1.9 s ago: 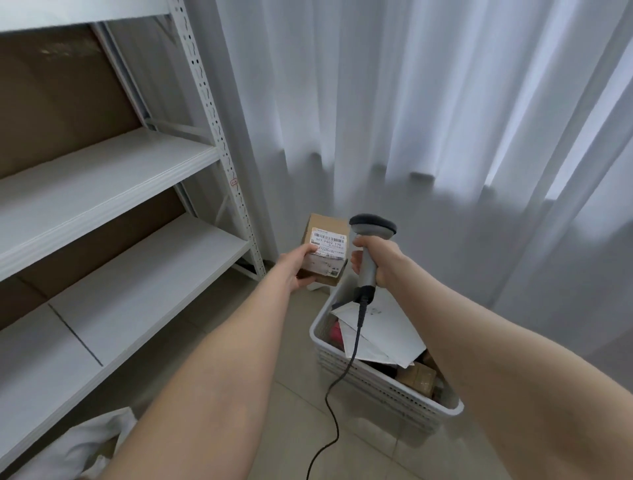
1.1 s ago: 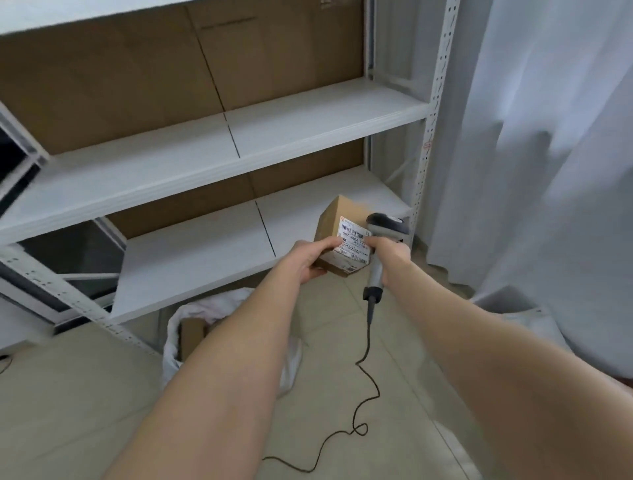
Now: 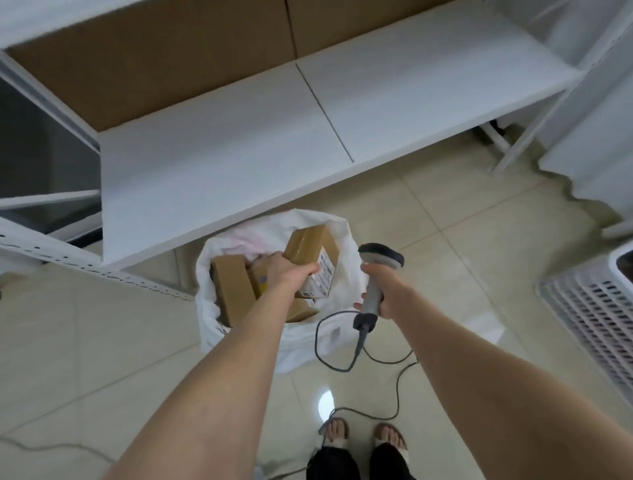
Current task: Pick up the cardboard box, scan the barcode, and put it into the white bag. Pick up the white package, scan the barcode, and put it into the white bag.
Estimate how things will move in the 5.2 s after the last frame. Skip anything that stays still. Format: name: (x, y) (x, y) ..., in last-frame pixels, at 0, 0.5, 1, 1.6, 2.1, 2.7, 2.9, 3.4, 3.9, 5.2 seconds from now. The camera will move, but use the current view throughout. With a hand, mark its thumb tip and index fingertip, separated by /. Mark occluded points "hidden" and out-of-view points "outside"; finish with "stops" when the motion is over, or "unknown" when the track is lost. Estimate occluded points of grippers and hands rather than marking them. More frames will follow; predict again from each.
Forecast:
small cardboard box with label: (313, 258) (318, 267) (333, 293) (348, 319) (352, 312) hidden hidden hidden hidden hidden
gray corded barcode scanner: (375, 279) (360, 301) (375, 289) (390, 319) (436, 316) outside outside outside outside outside
left hand: (321, 264)/(294, 259) (325, 274)/(296, 259) (334, 305)/(322, 288) (338, 326)/(342, 325) (352, 289)/(354, 285) outside outside outside outside outside
right hand: (358, 270)/(365, 275) (350, 295)/(352, 297) (365, 283)/(365, 280) (378, 314)/(382, 310) (415, 312)/(422, 310) outside outside outside outside outside

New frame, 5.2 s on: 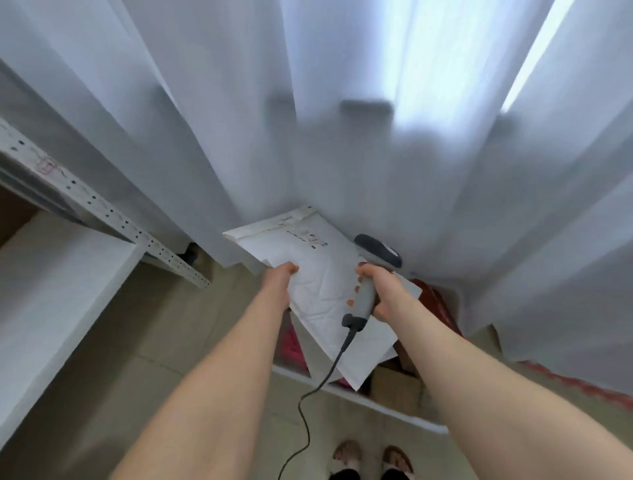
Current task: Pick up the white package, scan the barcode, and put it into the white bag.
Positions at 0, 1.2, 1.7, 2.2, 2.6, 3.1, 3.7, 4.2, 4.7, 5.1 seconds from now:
gray corded barcode scanner: (369, 277) (434, 278) (414, 257) (360, 422) (353, 451) (369, 450) (373, 452) (356, 441) (355, 468) (364, 478)
large white padded mailer: (322, 287) (277, 349) (246, 325) (234, 260) (240, 267) (238, 266) (240, 260) (235, 259) (227, 260) (225, 260)
left hand: (299, 271)/(292, 270) (146, 341)/(168, 321) (144, 291)/(146, 263) (74, 236)/(77, 227) (76, 243)/(81, 235) (82, 240)/(86, 230) (78, 229)/(83, 224) (68, 225)/(79, 223) (63, 227)/(69, 226) (65, 232)/(70, 230)
right hand: (353, 273)/(356, 270) (379, 294)/(395, 288) (351, 265)/(362, 256) (284, 405)/(290, 376) (284, 440)/(280, 419) (288, 441)/(292, 410) (289, 432)/(292, 418) (272, 430)/(273, 403) (259, 450)/(267, 428) (271, 464)/(272, 430)

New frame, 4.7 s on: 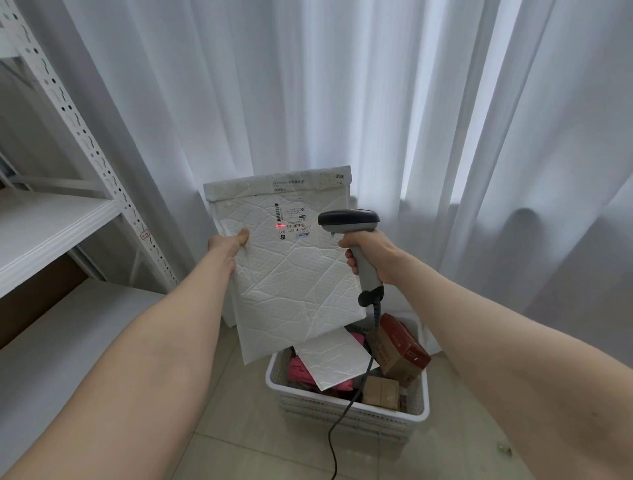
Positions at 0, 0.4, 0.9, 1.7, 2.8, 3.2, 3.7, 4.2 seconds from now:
gray corded barcode scanner: (358, 247) (360, 247) (346, 251) (308, 289) outside outside outside outside
large white padded mailer: (287, 260) (285, 261) (282, 264) (240, 299) outside outside outside outside
left hand: (251, 228)/(237, 235) (249, 231)/(235, 237) (244, 234)/(232, 241) (191, 273)/(189, 273) outside outside outside outside
right hand: (339, 247)/(340, 245) (343, 247)/(341, 245) (328, 252)/(329, 250) (285, 284)/(290, 286) outside outside outside outside

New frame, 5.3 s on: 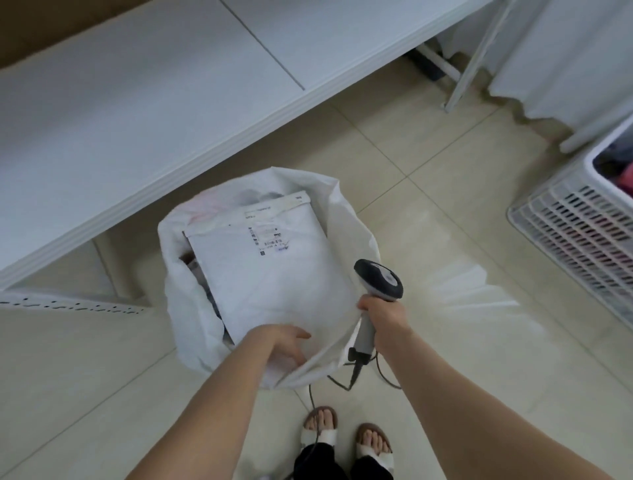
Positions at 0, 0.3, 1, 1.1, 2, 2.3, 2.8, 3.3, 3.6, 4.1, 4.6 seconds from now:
gray corded barcode scanner: (373, 305) (300, 285) (220, 325) (227, 327) (302, 202) (315, 204) (305, 239) (286, 258) (322, 223) (352, 229) (367, 202)
large white padded mailer: (275, 275) (249, 263) (260, 265) (260, 265) (260, 265) (264, 255) (289, 298) (285, 283) stops
white woven bag: (269, 277) (257, 266) (255, 276) (262, 277) (261, 266) (261, 266) (261, 266) (287, 289) (291, 282) (286, 279) (279, 288)
left hand: (307, 364)/(306, 336) (263, 330)/(255, 315) (176, 342)/(191, 335) (187, 328)/(201, 336) (216, 250)/(213, 236) (263, 264)/(262, 226) (281, 305)/(289, 293) (230, 205)/(203, 205) (205, 176)/(214, 171) (206, 181)/(208, 175) (167, 178)/(171, 182)
right hand: (357, 307)/(361, 304) (284, 287)/(288, 285) (198, 323)/(206, 328) (211, 326)/(221, 330) (284, 195)/(291, 205) (303, 200)/(308, 202) (291, 237)/(294, 241) (274, 259)/(279, 261) (312, 226)/(314, 226) (343, 227)/(344, 231) (355, 206)/(362, 210)

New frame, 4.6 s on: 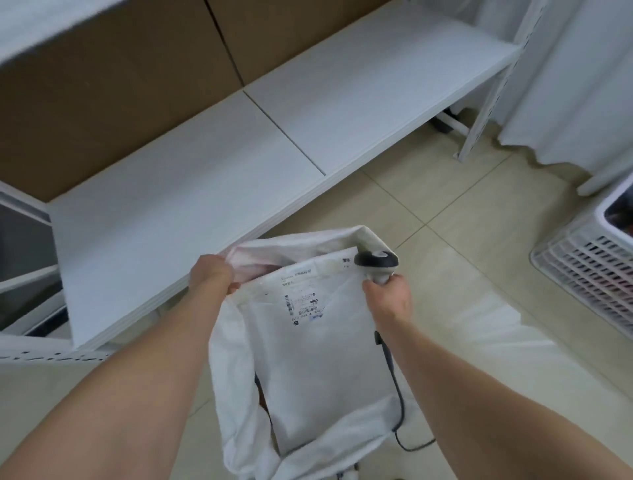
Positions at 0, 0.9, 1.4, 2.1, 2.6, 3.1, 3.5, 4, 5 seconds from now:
gray corded barcode scanner: (379, 279) (353, 278) (338, 340) (368, 338) (353, 339) (539, 306) outside outside outside
large white padded mailer: (316, 346) (289, 334) (268, 365) (268, 365) (268, 365) (268, 365) hidden hidden hidden
white woven bag: (309, 351) (295, 335) (308, 326) (314, 341) (331, 345) stops
left hand: (221, 268)/(223, 268) (298, 345)/(293, 314) (320, 414)/(316, 411) (243, 414)/(226, 381) (282, 344)/(276, 327) (398, 262)/(388, 239) outside outside outside
right hand: (369, 283)/(375, 285) (349, 280)/(363, 278) (326, 341)/(331, 341) (359, 337)/(371, 335) (343, 342)/(342, 341) (499, 302)/(509, 301) outside outside outside

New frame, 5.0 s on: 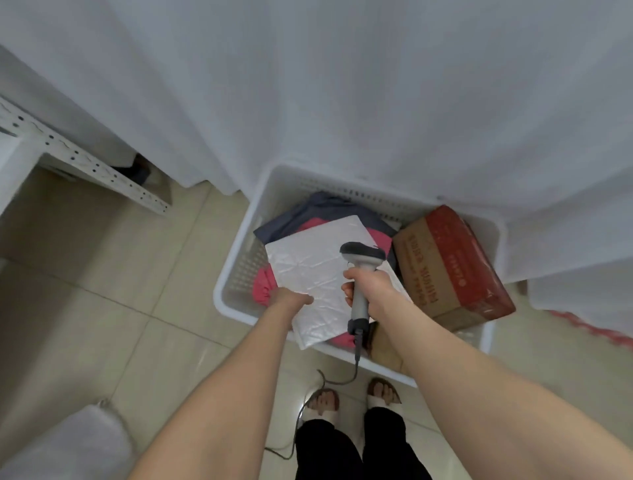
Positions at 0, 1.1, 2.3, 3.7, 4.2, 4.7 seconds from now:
gray corded barcode scanner: (361, 279) outside hidden hidden hidden hidden
small white padded mailer: (324, 277) (285, 102) hidden hidden hidden hidden
right hand: (345, 279)/(347, 278) (423, 58)/(442, 64) unknown

